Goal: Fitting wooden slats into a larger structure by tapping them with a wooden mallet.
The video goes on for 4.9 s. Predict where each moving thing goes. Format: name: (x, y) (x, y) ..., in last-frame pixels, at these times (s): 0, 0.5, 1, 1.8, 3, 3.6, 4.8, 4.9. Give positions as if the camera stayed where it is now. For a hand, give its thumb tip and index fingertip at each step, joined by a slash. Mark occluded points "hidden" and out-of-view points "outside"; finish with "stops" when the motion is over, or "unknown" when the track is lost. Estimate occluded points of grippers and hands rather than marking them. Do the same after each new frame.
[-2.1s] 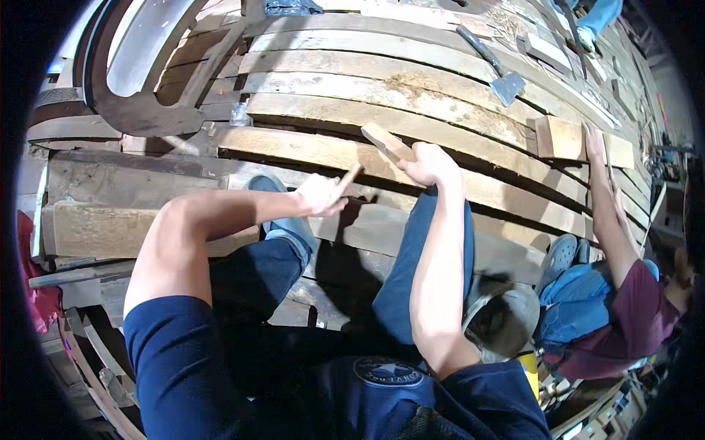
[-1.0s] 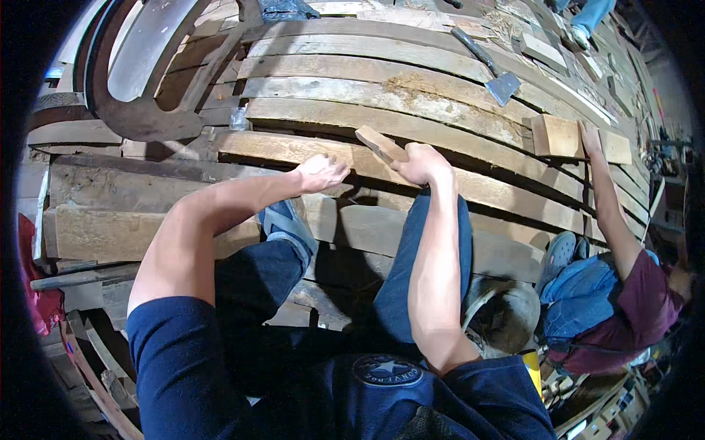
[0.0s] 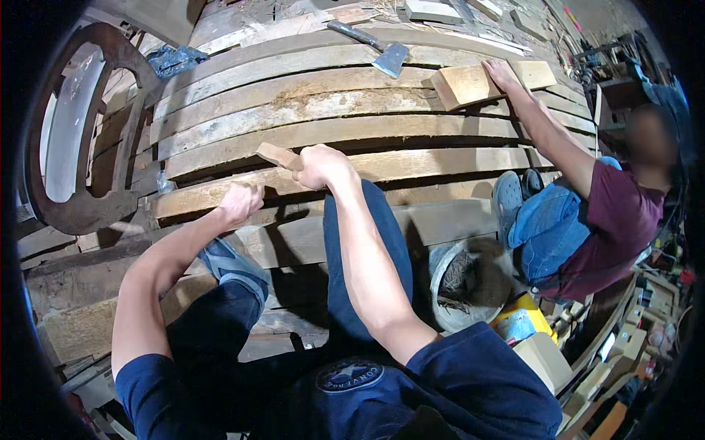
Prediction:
flat wooden block used as a mallet: (283, 157) (370, 151) (412, 171) (392, 167) (408, 160) (385, 164) (434, 182) (403, 189)
small thin wooden wedge: (245, 185) hidden hidden (241, 163) hidden (237, 163) stops
left hand: (258, 201)/(254, 194) (139, 130)/(135, 121) (231, 148)/(212, 140) (265, 156)/(236, 157) stops
right hand: (301, 177)/(309, 171) (376, 182)/(387, 161) (400, 192)/(408, 175) (391, 195)/(395, 174) (420, 171)/(420, 168) (402, 182)/(400, 178) (416, 215)/(434, 193) (397, 227)/(420, 199)

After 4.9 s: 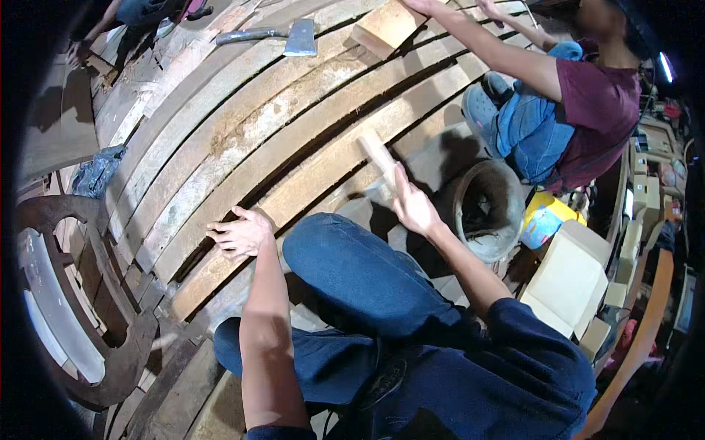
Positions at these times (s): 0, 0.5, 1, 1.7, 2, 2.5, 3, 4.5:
flat wooden block used as a mallet: (381, 159) (413, 165) (418, 142) (405, 158) (409, 144) (365, 156) (363, 149) (436, 146)
right hand: (394, 197)/(402, 161) (415, 160)/(404, 166) (414, 131)/(413, 131) (408, 155)/(402, 158) (403, 171)/(415, 167) (376, 183)/(384, 175) (378, 167)/(381, 141) (422, 141)/(430, 129)

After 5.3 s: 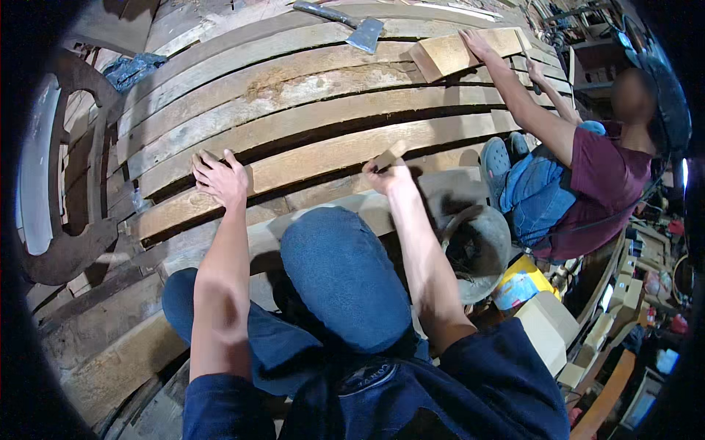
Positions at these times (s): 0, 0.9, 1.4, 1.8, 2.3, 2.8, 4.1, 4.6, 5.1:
flat wooden block used as a mallet: (387, 158) (368, 164) (380, 164) (368, 163) (365, 176) (399, 161) (366, 172) (427, 149) (373, 159)
left hand: (226, 152)/(201, 151) (229, 149)/(204, 149) (227, 151)/(202, 151) (227, 151)/(201, 151) (227, 150)/(202, 149) (229, 149)/(204, 148) (241, 144)/(215, 141) (234, 147)/(208, 145) (231, 147)/(205, 147)
right hand: (384, 153)/(380, 152) (362, 159)/(358, 162) (372, 155)/(372, 159) (365, 158)/(362, 160) (371, 165)/(365, 168) (394, 179)/(402, 152) (384, 180)/(393, 166) (409, 154)/(421, 132) (375, 174)/(384, 153)

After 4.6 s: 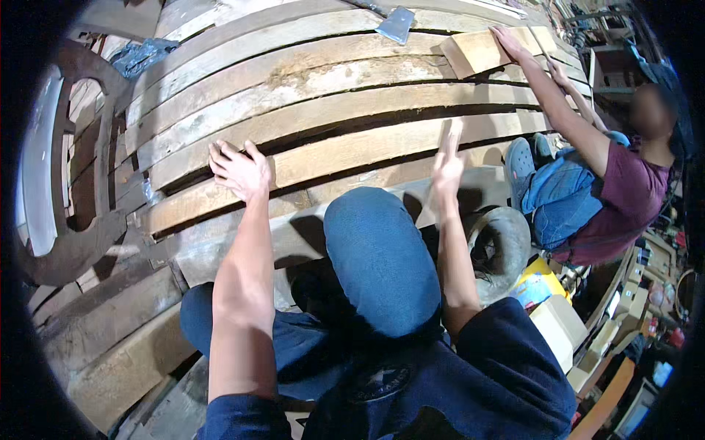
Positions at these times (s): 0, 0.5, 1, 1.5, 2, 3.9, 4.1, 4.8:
flat wooden block used as a mallet: (449, 147) (393, 155) (423, 166) (431, 153) (396, 156) (264, 183) (357, 166) hidden
left hand: (248, 141)/(219, 139) (244, 142)/(216, 142) (245, 143)/(217, 143) (246, 142)/(218, 141) (247, 142)/(218, 141) (217, 146)/(205, 149) (225, 136)/(213, 143) (262, 134)/(244, 138)
right hand: (432, 151)/(444, 130) (396, 171)/(404, 149) (422, 164)/(443, 150) (426, 167)/(434, 172) (399, 178)/(410, 179) (279, 211)/(291, 202) (347, 189)/(354, 183) (252, 219)/(262, 209)

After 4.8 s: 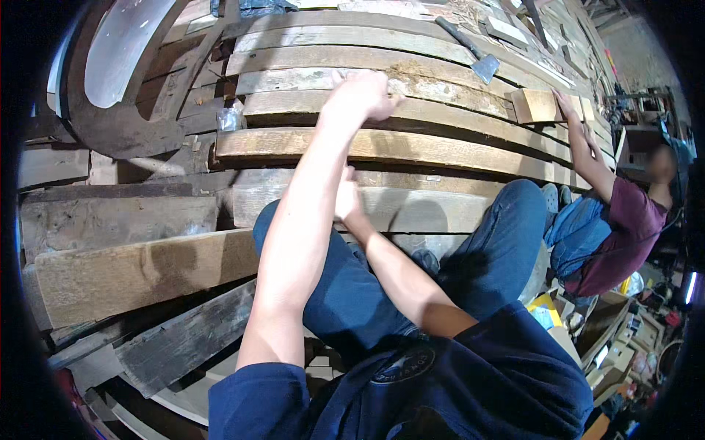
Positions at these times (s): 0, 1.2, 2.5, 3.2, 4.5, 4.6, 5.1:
flat wooden block used as a mallet: hidden (321, 153) (276, 152) (284, 134) (410, 140) (406, 142) (400, 149)
left hand: (401, 99)/(377, 98) (367, 85)/(347, 85) (396, 93)/(375, 93) (383, 98)/(362, 94) (354, 138)/(322, 139) (354, 139)/(325, 141) (361, 137)/(328, 136)
right hand: (331, 177)/(342, 172) (325, 181)/(336, 168) (304, 177)/(312, 166) (306, 172)/(311, 164) (424, 174)/(432, 155) (421, 176)/(428, 155) (420, 176)/(426, 157)

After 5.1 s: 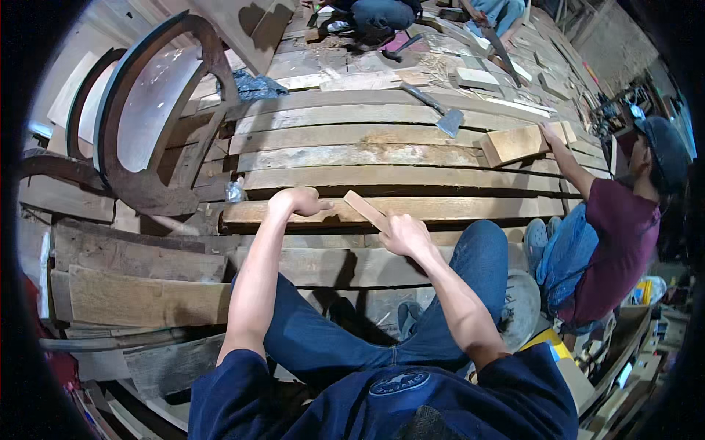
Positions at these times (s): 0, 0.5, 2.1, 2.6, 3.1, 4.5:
flat wooden block used as a mallet: (368, 212) (364, 214) (267, 213) (315, 228) (287, 220) (292, 224)
left hand: (333, 205)/(311, 206) (334, 204)/(312, 206) (399, 202)/(388, 197) (397, 180)/(391, 180) (369, 177)/(368, 176) (365, 174)/(365, 172)
right hand: (386, 234)/(392, 217) (381, 236)/(388, 220) (281, 233)/(290, 225) (323, 250)/(331, 245) (297, 241)/(306, 234) (301, 242)/(309, 233)

